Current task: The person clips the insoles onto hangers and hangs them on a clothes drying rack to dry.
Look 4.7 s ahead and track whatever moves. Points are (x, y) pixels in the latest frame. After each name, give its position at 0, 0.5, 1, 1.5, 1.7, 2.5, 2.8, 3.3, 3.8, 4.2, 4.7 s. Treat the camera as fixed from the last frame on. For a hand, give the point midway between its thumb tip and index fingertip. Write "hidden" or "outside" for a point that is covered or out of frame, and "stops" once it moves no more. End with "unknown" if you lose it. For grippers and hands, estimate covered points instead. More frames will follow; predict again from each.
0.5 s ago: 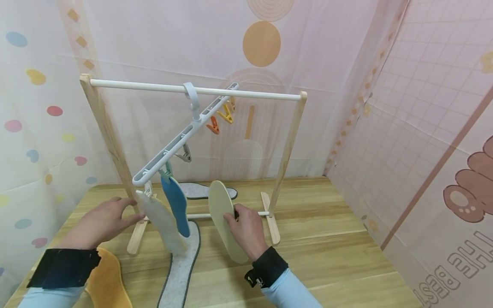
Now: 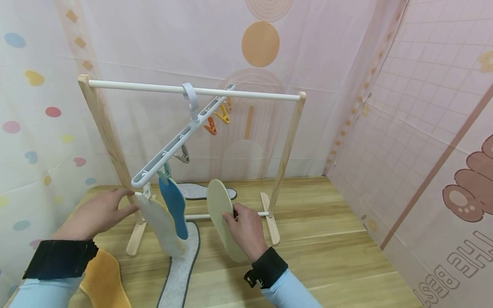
cream insole: (223, 220) (221, 217) (218, 215) (216, 212) (216, 211) (214, 210) (212, 209) stops
left hand: (129, 201) (131, 190) (135, 183) (144, 176) (146, 172) (157, 161) (164, 159) (169, 158) (173, 158) (178, 158) (179, 158)
right hand: (214, 212) (212, 210) (210, 208) (209, 206) (208, 206) (207, 204) (205, 204) stops

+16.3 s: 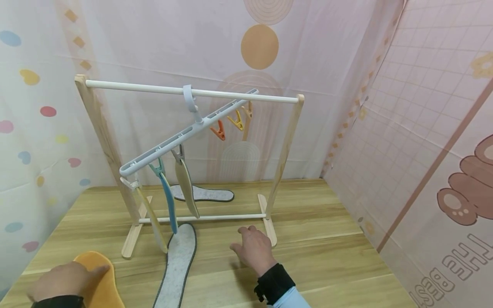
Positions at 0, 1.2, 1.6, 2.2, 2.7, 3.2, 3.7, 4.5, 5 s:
orange insole: hidden hidden (102, 274) (103, 272) (103, 271) (104, 267) (105, 261) (111, 255) (122, 247)

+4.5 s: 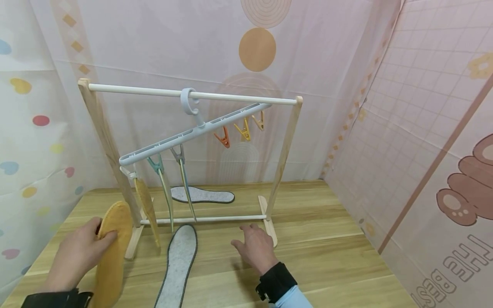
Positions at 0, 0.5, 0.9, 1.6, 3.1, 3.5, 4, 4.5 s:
orange insole: (112, 255) (123, 248) (132, 244) (149, 235) (190, 219) (195, 214) (199, 208) (202, 203)
left hand: (103, 230) (113, 226) (120, 224) (137, 219) (180, 203) (184, 199) (188, 194) (191, 189)
right hand: (225, 233) (225, 232) (226, 229) (225, 227) (225, 208) (225, 202) (225, 191) (225, 177)

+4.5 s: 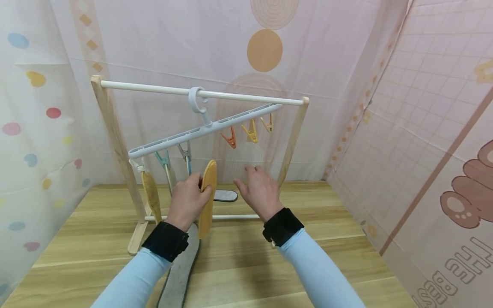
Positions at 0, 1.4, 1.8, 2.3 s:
orange insole: (207, 199) (223, 193) (225, 192) hidden
left hand: (197, 185) (211, 180) (214, 180) unknown
right hand: (230, 174) (219, 147) (214, 143) unknown

